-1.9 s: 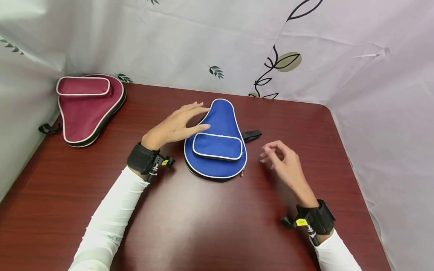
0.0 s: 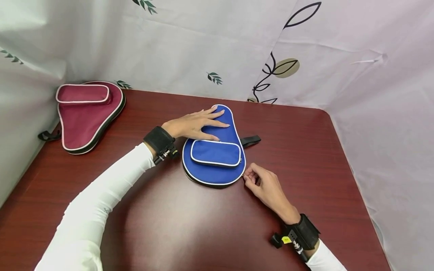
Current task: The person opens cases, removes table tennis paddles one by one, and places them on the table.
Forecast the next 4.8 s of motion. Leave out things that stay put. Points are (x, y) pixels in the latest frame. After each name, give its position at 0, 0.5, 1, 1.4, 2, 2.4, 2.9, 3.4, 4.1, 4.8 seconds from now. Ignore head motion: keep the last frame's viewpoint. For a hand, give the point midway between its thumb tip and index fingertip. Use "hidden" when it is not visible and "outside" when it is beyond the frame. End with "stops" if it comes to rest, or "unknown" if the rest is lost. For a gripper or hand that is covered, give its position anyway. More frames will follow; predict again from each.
left hand: (223, 134) (222, 133) (219, 132) (218, 127) (215, 133) (212, 132) (209, 133) (207, 133) (207, 138) (206, 139)

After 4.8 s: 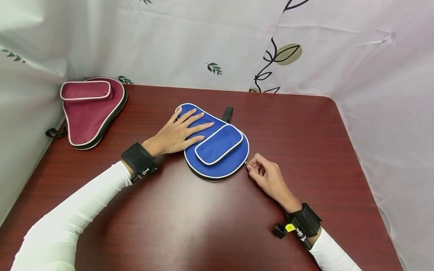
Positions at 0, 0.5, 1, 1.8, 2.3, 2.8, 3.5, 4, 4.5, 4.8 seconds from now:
left hand: (207, 131) (205, 132) (205, 133) (204, 135) (204, 136) (204, 136) (203, 137) stops

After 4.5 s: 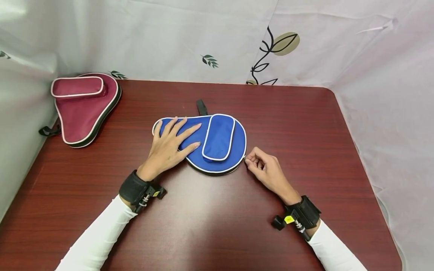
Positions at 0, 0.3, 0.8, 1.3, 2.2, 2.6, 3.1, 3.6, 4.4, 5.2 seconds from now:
left hand: (199, 135) (198, 136) (198, 138) (196, 144) unknown

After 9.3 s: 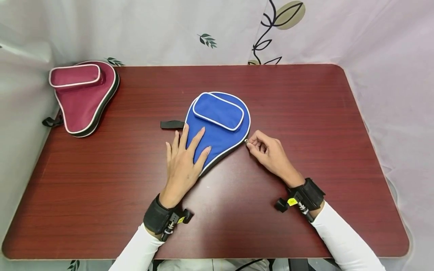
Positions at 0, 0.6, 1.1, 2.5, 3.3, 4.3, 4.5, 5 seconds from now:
blue paddle case: (212, 134) (212, 135) (212, 135) (217, 132) (218, 129) (216, 129) (216, 128) (218, 126)
left hand: (208, 139) (208, 115) (229, 116) (226, 109) (226, 105) (214, 154) unknown

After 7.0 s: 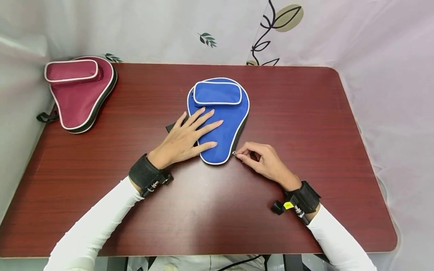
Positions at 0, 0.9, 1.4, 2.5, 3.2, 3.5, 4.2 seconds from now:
right hand: (239, 158) (219, 176) (199, 171) (207, 152) (251, 106) (248, 107) (249, 109)

